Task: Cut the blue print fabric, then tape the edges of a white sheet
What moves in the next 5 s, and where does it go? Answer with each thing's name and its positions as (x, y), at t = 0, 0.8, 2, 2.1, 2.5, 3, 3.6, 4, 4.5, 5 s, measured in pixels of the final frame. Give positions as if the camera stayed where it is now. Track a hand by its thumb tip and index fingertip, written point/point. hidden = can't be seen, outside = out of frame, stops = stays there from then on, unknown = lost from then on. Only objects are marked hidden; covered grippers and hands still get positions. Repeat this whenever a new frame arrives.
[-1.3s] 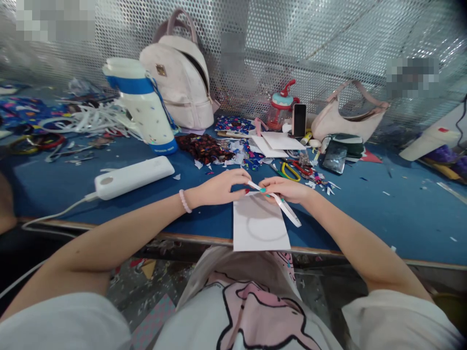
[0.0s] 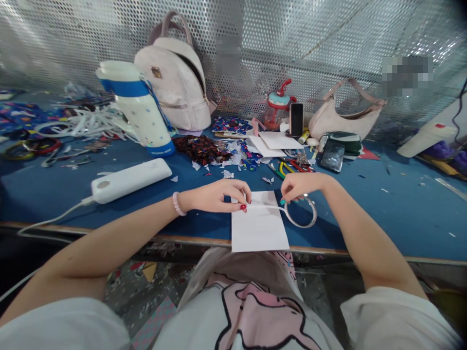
white tape roll: (300, 209) (299, 211) (291, 202) (294, 204) (301, 215) stops
left hand: (245, 207)/(245, 214) (243, 193)/(240, 199) (246, 194)/(245, 201) (246, 193)/(243, 201) (247, 196)/(245, 202) (248, 196)/(248, 202) (245, 196)/(246, 201) (240, 193)/(243, 199) (235, 194)/(238, 193) (233, 202)/(240, 192)
right hand: (282, 204)/(291, 204) (270, 218)/(269, 211) (271, 195)/(271, 196) (275, 197)/(276, 199) (263, 206)/(263, 201) (255, 198)/(253, 195) (254, 200)/(253, 199) (256, 197)/(254, 197) (255, 200)/(252, 202) (253, 200)/(249, 201)

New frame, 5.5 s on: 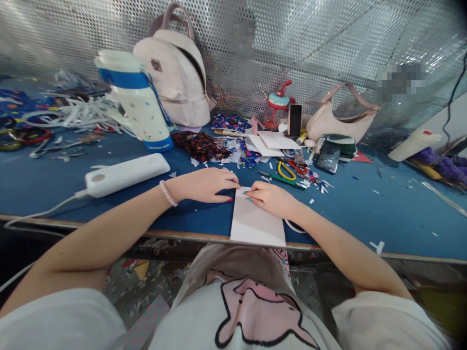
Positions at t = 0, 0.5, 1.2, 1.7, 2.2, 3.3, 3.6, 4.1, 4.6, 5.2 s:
white tape roll: (298, 216) (298, 215) (295, 211) (294, 212) (297, 226) stops
left hand: (232, 198)/(239, 190) (233, 198)/(238, 191) (238, 183)/(234, 189) (237, 180)/(230, 188) (242, 191)/(239, 196) (246, 196)/(244, 200) (245, 195)/(243, 198) (241, 191)/(238, 196) (240, 193)/(232, 199) (239, 194)/(235, 199)
right hand: (250, 198)/(244, 198) (253, 198)/(245, 197) (251, 199)/(247, 192) (270, 199)/(264, 195) (259, 199)/(260, 196) (250, 197)/(248, 197) (250, 197)/(248, 197) (252, 192)/(248, 192) (252, 193)/(248, 193) (250, 197)/(246, 199)

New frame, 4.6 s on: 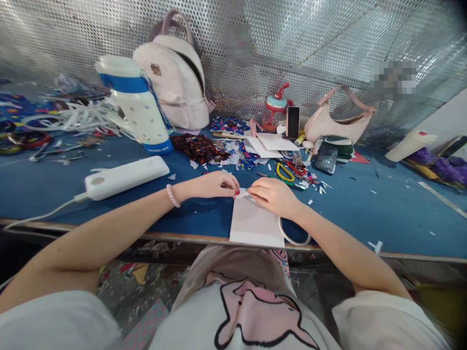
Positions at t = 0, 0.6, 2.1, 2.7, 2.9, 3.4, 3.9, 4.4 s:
left hand: (239, 195)/(231, 200) (238, 195)/(234, 200) (233, 192)/(238, 188) stops

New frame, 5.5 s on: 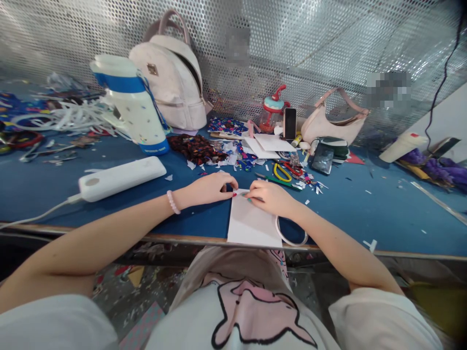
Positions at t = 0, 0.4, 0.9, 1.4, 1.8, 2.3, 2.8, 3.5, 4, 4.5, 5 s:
white paper sheet: (254, 218) (254, 218) (254, 218) (254, 218) (254, 218) (255, 216) (255, 207) (252, 197) (249, 191) (248, 176) (240, 161)
white tape roll: (292, 228) (292, 228) (292, 228) (292, 228) (292, 228) (292, 228) (291, 225) (289, 219) (289, 217) (285, 210) (274, 199)
left hand: (234, 194)/(236, 191) (234, 187)/(233, 190) (233, 183)/(228, 191) (234, 184)/(230, 191) (234, 184)/(233, 188) (236, 192)/(238, 181) (243, 191)/(245, 171) (242, 185)/(247, 156) (238, 181)/(248, 165) (231, 177)/(244, 159) (220, 162)/(230, 148)
right hand: (250, 199)/(244, 201) (251, 198)/(244, 198) (250, 197)/(250, 198) (247, 242)/(230, 194) (247, 239)/(230, 194) (246, 237)/(230, 193) (247, 231)/(234, 185) (247, 208)/(240, 178) (252, 197)/(245, 172) (261, 183)/(268, 153) (262, 177)/(268, 163)

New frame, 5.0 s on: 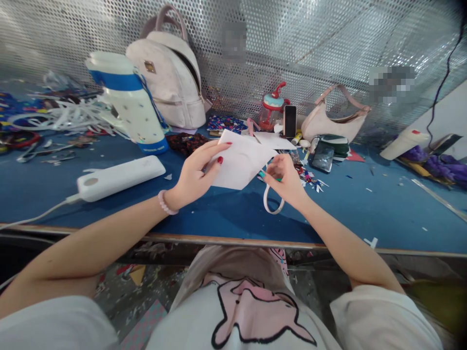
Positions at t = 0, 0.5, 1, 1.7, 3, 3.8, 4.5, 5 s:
white paper sheet: (239, 159) (239, 161) (236, 166) (235, 167) (236, 170) stops
left hand: (219, 160)/(230, 146) (220, 161)/(223, 153) (221, 162)/(210, 145) (219, 161)/(222, 158) (220, 158)/(218, 172) stops
right hand: (262, 175)/(268, 161) (259, 181)/(256, 176) (260, 178)/(256, 184) (261, 178)/(265, 191) (269, 173)/(272, 185) stops

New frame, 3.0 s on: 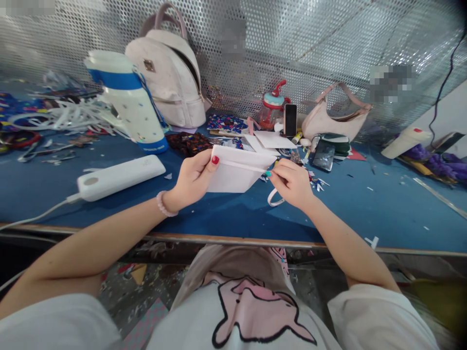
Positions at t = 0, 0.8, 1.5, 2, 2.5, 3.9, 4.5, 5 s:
left hand: (220, 157)/(218, 171) (220, 160)/(222, 172) (219, 160)/(221, 173) (219, 160)/(219, 173) (217, 161)/(221, 174) (209, 154)/(218, 156) (215, 148)/(222, 156) (219, 148)/(225, 154)
right hand: (269, 172)/(272, 184) (267, 170)/(271, 183) (269, 169)/(274, 183) (269, 169)/(274, 182) (268, 170)/(273, 183) (273, 175)/(274, 183) (276, 176)/(283, 186) (274, 175)/(280, 186)

